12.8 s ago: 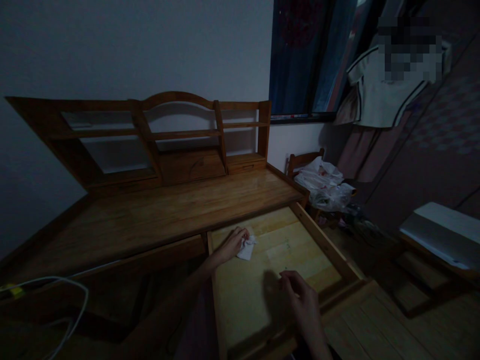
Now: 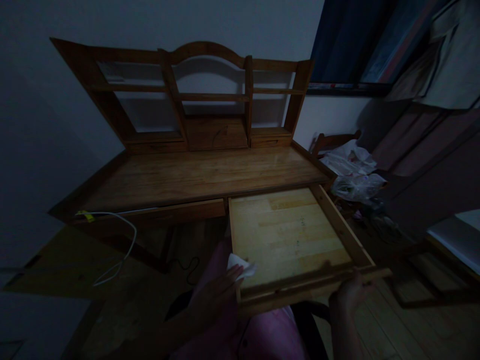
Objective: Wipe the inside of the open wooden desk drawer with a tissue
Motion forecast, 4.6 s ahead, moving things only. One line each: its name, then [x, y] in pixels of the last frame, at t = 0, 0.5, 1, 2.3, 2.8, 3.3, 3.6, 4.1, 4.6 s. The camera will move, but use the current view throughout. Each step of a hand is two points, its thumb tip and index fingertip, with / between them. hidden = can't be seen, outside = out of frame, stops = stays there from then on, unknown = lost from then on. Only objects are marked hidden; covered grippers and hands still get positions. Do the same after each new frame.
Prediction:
white tissue: [241, 266] [271, 226] [267, 230] [333, 206] [350, 229] [320, 189] [318, 193] [333, 218] [354, 254]
left hand: [230, 296]/[245, 282] [261, 224]/[260, 211] [266, 234]/[264, 228] [238, 235]/[228, 228] [239, 235]/[230, 229] [237, 236]/[232, 231] [237, 235]/[232, 230] [236, 236]/[230, 228] [238, 237]/[234, 230]
right hand: [354, 268]/[369, 274] [300, 225]/[296, 218] [270, 226]/[271, 230] [339, 219]/[328, 207] [365, 250]/[343, 230] [320, 203]/[309, 193] [320, 206]/[311, 198] unknown

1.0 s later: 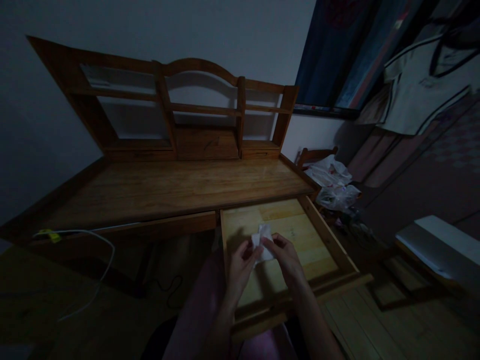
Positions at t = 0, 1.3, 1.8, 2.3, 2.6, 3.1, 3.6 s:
white tissue: [263, 243] [320, 217] [335, 238] [307, 200] [306, 204] [320, 228] [341, 262]
left hand: [261, 247]/[259, 241] [231, 249]/[220, 241] [232, 249]/[221, 243] [229, 250]/[223, 245] [230, 250]/[224, 244] [229, 250]/[221, 242] [230, 251]/[226, 244]
right hand: [265, 240]/[266, 243] [325, 228]/[315, 217] [349, 257]/[330, 239] [308, 213]/[297, 204] [308, 217]/[299, 209] unknown

